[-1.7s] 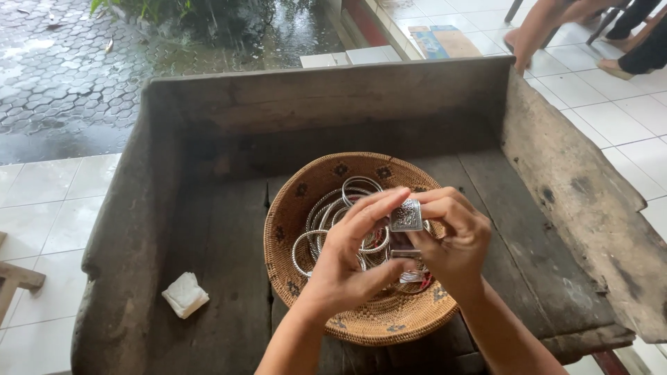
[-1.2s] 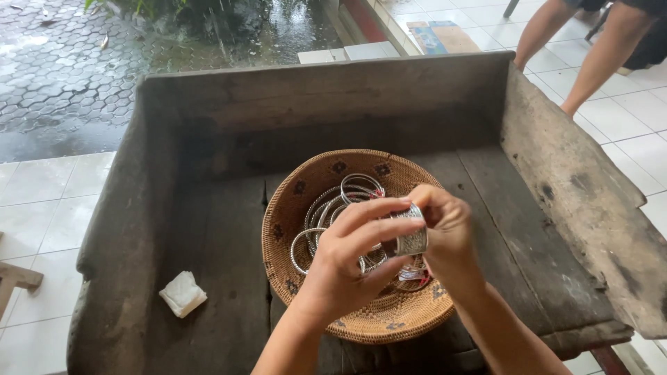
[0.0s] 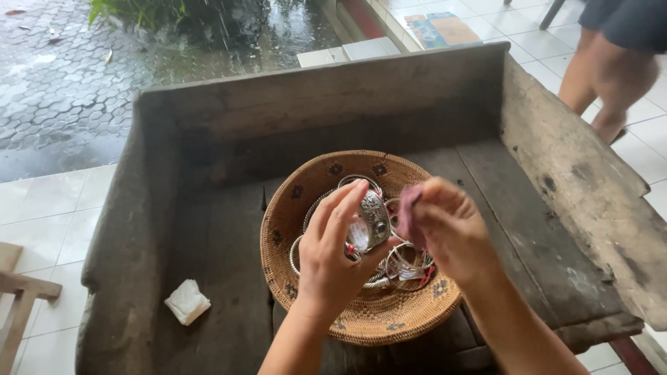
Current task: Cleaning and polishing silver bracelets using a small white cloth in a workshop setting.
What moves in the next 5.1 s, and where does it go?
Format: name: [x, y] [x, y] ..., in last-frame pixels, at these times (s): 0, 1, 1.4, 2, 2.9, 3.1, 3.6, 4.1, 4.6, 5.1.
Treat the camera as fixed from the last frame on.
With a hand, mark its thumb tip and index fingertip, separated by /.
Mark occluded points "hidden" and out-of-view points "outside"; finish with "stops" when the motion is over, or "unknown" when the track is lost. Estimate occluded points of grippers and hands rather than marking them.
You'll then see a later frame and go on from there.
wide engraved silver cuff bracelet: [368, 221] [366, 211] [372, 214] [369, 217] [364, 212] [368, 214] [379, 229] [379, 215] [367, 211] [371, 219]
small pink polishing cloth: [410, 214] [390, 225] [396, 217] [391, 219] [382, 222] [388, 222] [395, 227] [404, 223] [388, 233] [386, 225]
left hand: [397, 236]/[362, 187] [390, 241]/[363, 185] [397, 245]/[370, 186] [395, 243]/[369, 188] [380, 239]/[358, 186] [381, 234]/[365, 187] [392, 240]/[384, 195] [396, 247]/[343, 173] [387, 238]/[373, 197] [374, 233]/[367, 193]
right hand: [414, 211]/[415, 214] [397, 227]/[398, 218] [402, 219]/[400, 213] [394, 216]/[397, 209] [385, 226]/[389, 227] [390, 219]/[393, 194] [393, 217]/[393, 208] [406, 217]/[407, 212] [390, 226]/[391, 220] [390, 219]/[388, 212]

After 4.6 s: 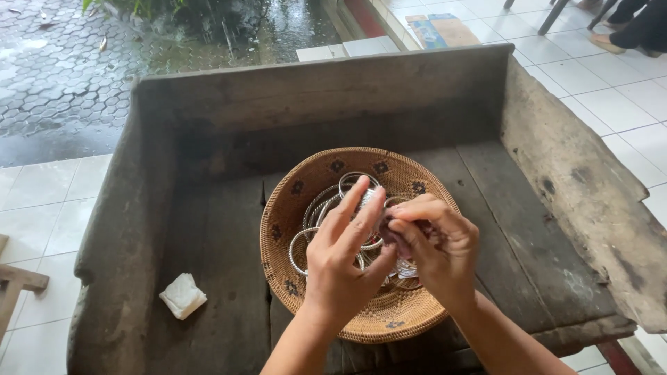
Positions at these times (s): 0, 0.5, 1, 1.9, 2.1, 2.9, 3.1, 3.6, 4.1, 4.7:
wide engraved silver cuff bracelet: [371, 209] [375, 218] [371, 215] [368, 211] [376, 212] [380, 218] [379, 215] [375, 211] [355, 216] [352, 205]
small pink polishing cloth: [392, 232] [390, 224] [385, 226] [392, 231] [399, 228] [407, 225] [401, 225] [400, 219] [395, 225] [360, 235]
left hand: [391, 237]/[378, 195] [377, 231]/[372, 191] [374, 229]/[361, 185] [383, 235]/[367, 190] [394, 246]/[373, 184] [401, 246]/[379, 192] [393, 242]/[373, 187] [390, 239]/[372, 181] [361, 235]/[350, 184] [311, 188]/[352, 178]
right hand: [395, 225]/[396, 219] [395, 218]/[392, 210] [387, 223]/[390, 217] [391, 229]/[395, 226] [397, 224]/[403, 220] [406, 216]/[408, 215] [402, 218]/[403, 211] [400, 213]/[401, 208] [390, 220]/[393, 214] [360, 234]/[366, 229]

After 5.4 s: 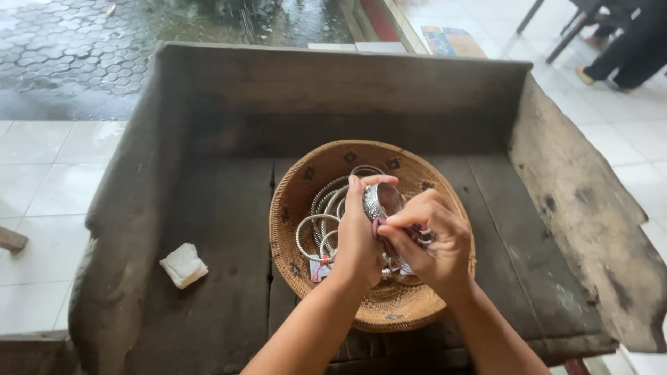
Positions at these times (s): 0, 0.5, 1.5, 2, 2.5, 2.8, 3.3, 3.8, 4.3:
wide engraved silver cuff bracelet: [382, 202] [398, 207] [386, 205] [386, 206] [390, 204] [387, 205] [389, 207] [404, 210] [391, 206]
small pink polishing cloth: [382, 230] [400, 234] [393, 237] [393, 235] [396, 236] [401, 242] [404, 241] [417, 241] [400, 238]
left hand: [352, 182]/[391, 179] [370, 186]/[408, 185] [360, 186]/[395, 183] [365, 185]/[401, 185] [373, 189]/[401, 189] [368, 191]/[394, 187] [368, 202]/[396, 189] [386, 209]/[411, 193] [367, 193]/[399, 192]
right hand: [378, 226]/[388, 223] [391, 218]/[400, 219] [397, 228]/[403, 231] [384, 225]/[396, 224] [397, 223]/[406, 223] [401, 228]/[406, 228] [405, 230]/[410, 232] [417, 226]/[419, 230] [402, 227]/[405, 228]

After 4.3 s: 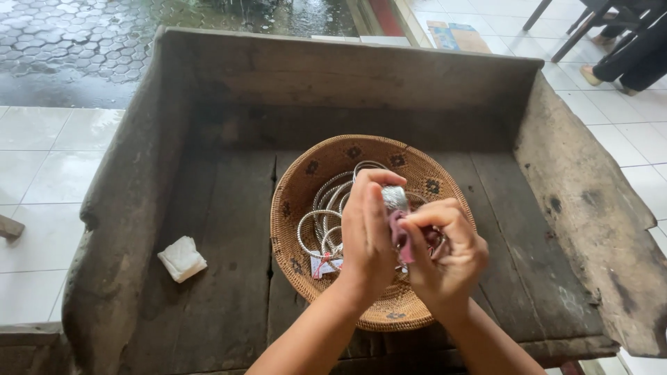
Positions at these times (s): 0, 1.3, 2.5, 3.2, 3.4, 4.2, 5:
wide engraved silver cuff bracelet: [394, 203] [398, 214] [412, 195] [408, 191] [394, 189] [382, 197] [378, 191]
small pink polishing cloth: [402, 235] [403, 254] [412, 216] [429, 198] [413, 204] [391, 219] [396, 193]
left hand: [370, 189]/[402, 189] [370, 202]/[402, 202] [386, 191]/[418, 173] [420, 196]/[403, 152] [402, 176]/[397, 155] [356, 169]/[396, 176] [361, 169]/[372, 181]
right hand: [405, 225]/[407, 226] [408, 242]/[410, 242] [423, 207]/[419, 214] [433, 205]/[445, 188] [414, 208]/[418, 188] [387, 218]/[391, 221] [392, 199]/[400, 200]

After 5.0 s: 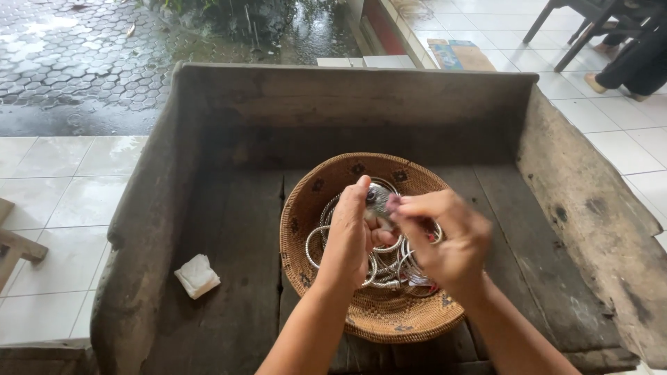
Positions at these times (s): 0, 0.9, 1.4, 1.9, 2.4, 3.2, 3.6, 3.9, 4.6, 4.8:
wide engraved silver cuff bracelet: [379, 205] [378, 205] [398, 212] [407, 208] [415, 205] [407, 202] stops
small pink polishing cloth: [394, 206] [390, 219] [414, 219] [426, 202] [438, 207] [424, 211] [422, 204] [430, 204] [432, 197] [422, 210]
left hand: [362, 184]/[373, 195] [360, 185]/[376, 185] [393, 217]/[401, 200] [432, 230]/[422, 202] [434, 227]/[414, 174] [409, 206]/[413, 174] [408, 203]/[407, 175] [435, 233]/[423, 183] [429, 223]/[417, 177] [414, 210]/[412, 172]
right hand: [390, 211]/[398, 213] [387, 237]/[392, 230] [416, 221]/[426, 226] [432, 197]/[438, 205] [441, 211]/[457, 211] [420, 225]/[425, 223] [416, 218]/[423, 215] [432, 213]/[440, 210] [430, 209]/[439, 208] [416, 225]/[424, 221]

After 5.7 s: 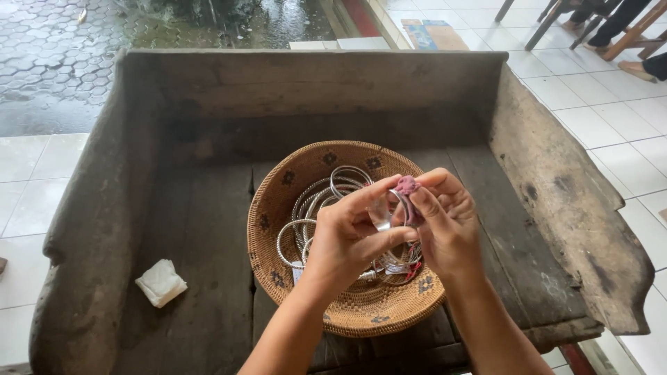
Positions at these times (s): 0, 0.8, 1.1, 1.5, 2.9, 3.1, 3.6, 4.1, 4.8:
wide engraved silver cuff bracelet: [389, 209] [380, 197] [383, 205] [384, 204] [382, 189] [376, 189] [378, 195] [369, 187] [371, 190]
small pink polishing cloth: [409, 196] [395, 206] [403, 200] [406, 200] [398, 204] [394, 204] [396, 201] stops
left hand: [415, 239]/[399, 175] [398, 222]/[376, 172] [419, 236]/[390, 175] [418, 243]/[392, 176] [396, 214]/[383, 167] [385, 220]/[389, 169] [387, 222]/[397, 179] [379, 213]/[385, 178] [382, 211]/[383, 178]
right hand: [413, 189]/[412, 185] [399, 203]/[397, 201] [411, 197]/[409, 190] [415, 195]/[410, 193] [401, 199]/[404, 197] [398, 199]/[402, 197] [403, 190]/[402, 191] [390, 195]/[393, 192] [396, 192]/[396, 190]

